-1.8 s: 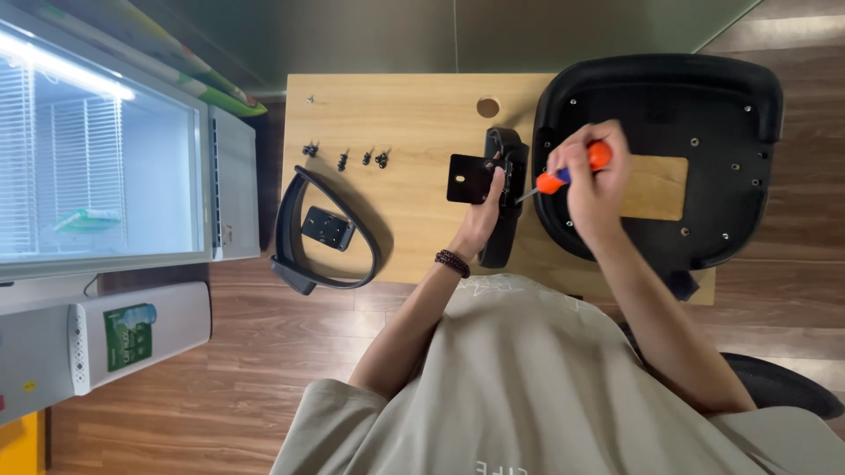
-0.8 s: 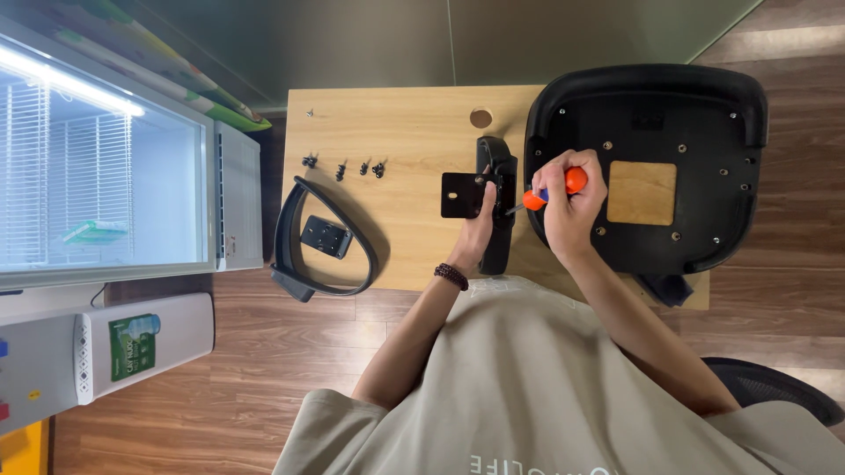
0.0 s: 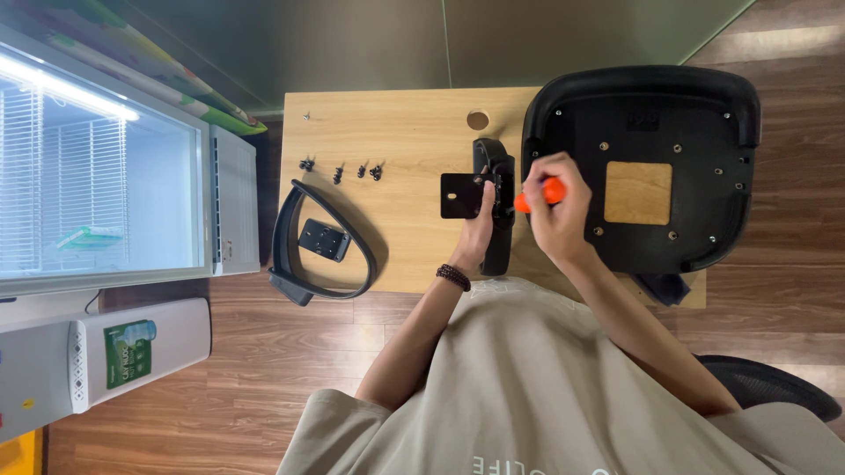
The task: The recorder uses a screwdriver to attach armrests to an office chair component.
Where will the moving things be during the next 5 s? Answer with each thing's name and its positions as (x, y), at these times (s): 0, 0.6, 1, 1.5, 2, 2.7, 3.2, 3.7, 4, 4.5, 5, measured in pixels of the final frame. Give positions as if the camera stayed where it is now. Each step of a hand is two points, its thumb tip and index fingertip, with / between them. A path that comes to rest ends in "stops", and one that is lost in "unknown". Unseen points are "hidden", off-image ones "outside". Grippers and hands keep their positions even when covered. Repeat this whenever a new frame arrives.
orange and blue screwdriver: (535, 198) (521, 193) (519, 200) (501, 199) (502, 210) (505, 204) (508, 204) (503, 205) (511, 206) (515, 207) (519, 210)
left hand: (489, 185)/(493, 176) (483, 181)/(493, 173) (482, 182)/(491, 180) (476, 185)/(491, 187) (480, 195)/(493, 190) (485, 193)/(499, 194) (484, 193)/(497, 193) (484, 195)/(498, 193) (486, 195)/(495, 186) (488, 194)/(501, 193) (490, 191)/(489, 175)
right hand: (534, 170)/(544, 176) (511, 202)/(533, 177) (524, 214)/(524, 183) (496, 198)/(493, 165) (485, 233)/(474, 209) (500, 219)/(501, 194) (513, 212)/(510, 187) (506, 219)/(501, 191) (504, 220)/(512, 195) (508, 229)/(508, 200) (508, 228)/(519, 200)

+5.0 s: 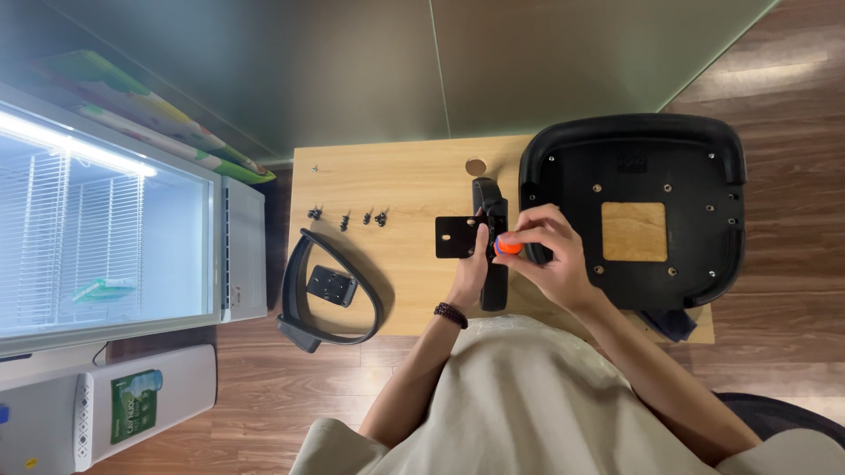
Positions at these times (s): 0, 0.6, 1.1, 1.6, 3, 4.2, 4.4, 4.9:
right hand: (498, 262)/(506, 237) (503, 257)/(514, 239) (514, 248)/(508, 229) (513, 248)/(512, 217) (519, 246)/(516, 232) (518, 244)/(512, 230) (507, 248)/(524, 231) (523, 250)/(510, 220)

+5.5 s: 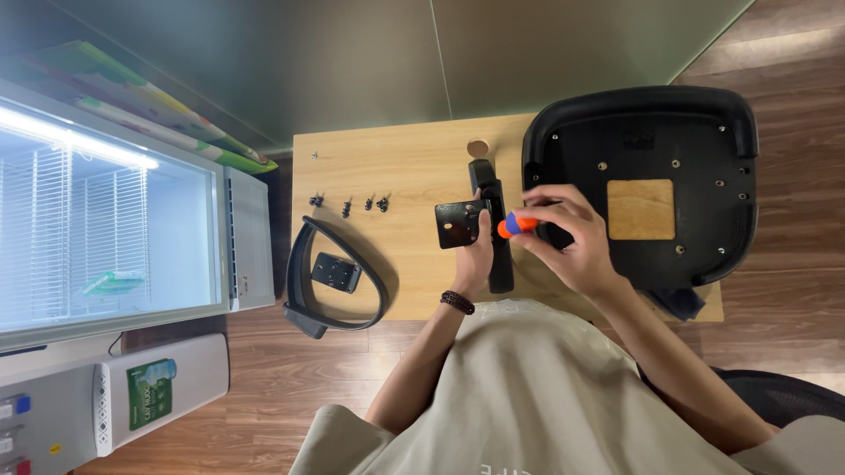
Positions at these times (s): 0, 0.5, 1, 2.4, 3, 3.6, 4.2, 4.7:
right hand: (520, 235)/(515, 212) (517, 235)/(515, 219) (499, 240)/(516, 218) (508, 241)/(506, 215) (508, 229)/(498, 208) (497, 246)/(489, 223) (504, 237)/(510, 215) (493, 241)/(496, 205)

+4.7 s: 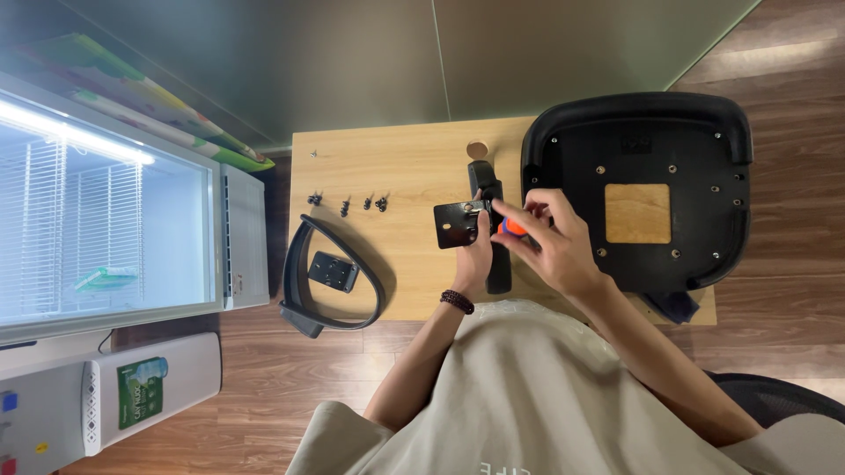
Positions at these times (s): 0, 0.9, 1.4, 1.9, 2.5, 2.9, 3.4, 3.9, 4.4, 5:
orange and blue screwdriver: (510, 227) (512, 218) (513, 223) (509, 223) (510, 216) (514, 210) (547, 235) (537, 234) (512, 172) (425, 176)
black loop armrest: (495, 230) (498, 231) (498, 230) (498, 230) (497, 228) (496, 228) (497, 228) (495, 228) (484, 227) (462, 221)
black metal mounting plate: (456, 224) (459, 225) (461, 226) (462, 226) (463, 224) (460, 224) (462, 223) (460, 223) (445, 224) (409, 245)
black screw: hidden hidden hidden hidden hidden hidden hidden hidden (466, 180) (431, 187)
left hand: (484, 214)/(480, 191) (486, 214)/(482, 191) (489, 213)/(484, 190) (490, 215)/(486, 191) (491, 213)/(485, 189) (487, 213)/(481, 190) (489, 213)/(482, 188) (488, 215)/(482, 192) (470, 213)/(470, 202) (424, 226)/(441, 229)
right hand: (493, 242)/(497, 206) (518, 223)/(510, 196) (519, 228)/(510, 207) (514, 231)/(503, 208) (513, 227)/(510, 203) (518, 219)/(514, 194) (500, 239)/(513, 227) (500, 242)/(504, 225) (475, 180)/(470, 166) (414, 189)/(409, 183)

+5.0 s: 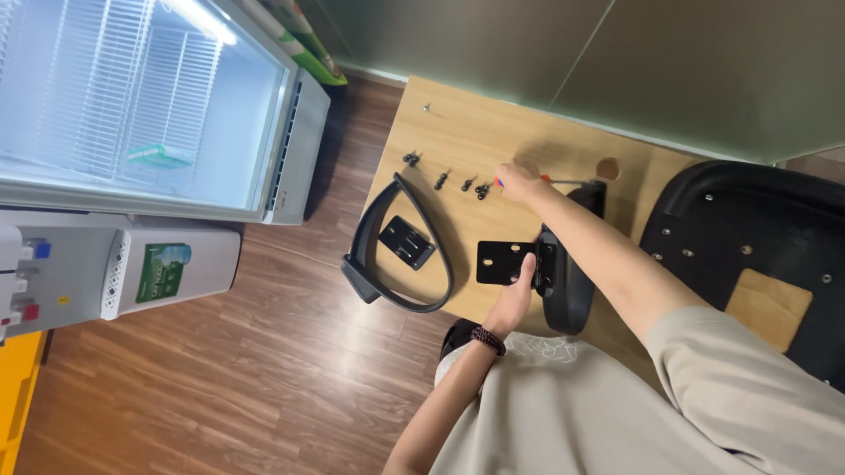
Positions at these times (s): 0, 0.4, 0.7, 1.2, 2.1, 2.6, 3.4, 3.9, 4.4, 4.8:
orange and blue screwdriver: (524, 181) (525, 185) (579, 200) (600, 245) (625, 269) (628, 273) (598, 275) (561, 268) (525, 243) (522, 267)
black loop armrest: (570, 261) (575, 264) (578, 269) (581, 279) (602, 306) (600, 312) (561, 312) (515, 305) (450, 294) (437, 281)
black metal mounting plate: (503, 263) (500, 256) (504, 264) (518, 279) (410, 257) (410, 252) (413, 258) (439, 278) stops
black screw: (576, 238) (546, 232) (521, 228) stops
left hand: (532, 254)/(538, 255) (528, 254)/(538, 238) (526, 256)/(536, 246) (536, 258)/(543, 260) (420, 244)/(402, 238) (427, 243)/(411, 240) (428, 248)/(405, 261) (428, 258)/(426, 254) (382, 300)/(380, 285) (372, 282)/(380, 278)
right hand: (507, 190)/(504, 181) (499, 202)/(503, 177) (537, 226)/(530, 199) (575, 278)/(550, 240) (590, 297)/(579, 263) (591, 299)/(579, 267) (560, 309)/(550, 275) (522, 300)/(518, 268) (478, 226)/(488, 228) (490, 241)/(492, 243)

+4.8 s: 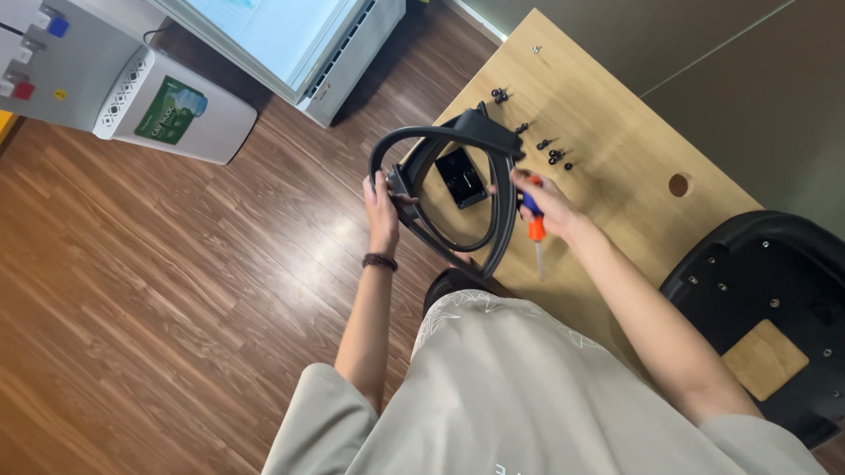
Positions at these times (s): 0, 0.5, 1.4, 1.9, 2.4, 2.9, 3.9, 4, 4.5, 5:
orange and blue screwdriver: (533, 211) (567, 184) (531, 203) (517, 190) (518, 189) (518, 189) (612, 222) (622, 225) (608, 276) (575, 254)
black loop armrest: (445, 195) (466, 183) (455, 192) (449, 178) (454, 180) (452, 181) (439, 170) stops
left hand: (381, 173)/(388, 175) (366, 211)/(389, 202) (424, 219)/(429, 223) (435, 221)/(422, 239) (436, 219)/(426, 237) (441, 220)/(422, 238) (577, 228)/(574, 201) (593, 258)/(588, 236) (591, 282)/(590, 268) (562, 257)/(567, 246)
right hand: (514, 172)/(513, 178) (524, 179)/(520, 169) (503, 190)/(521, 179) (494, 180)/(507, 165) (497, 182)/(505, 169) (489, 186)/(512, 166) (625, 182)/(612, 186) (652, 188)/(640, 196) (638, 267)/(619, 263) (774, 373)/(775, 344)

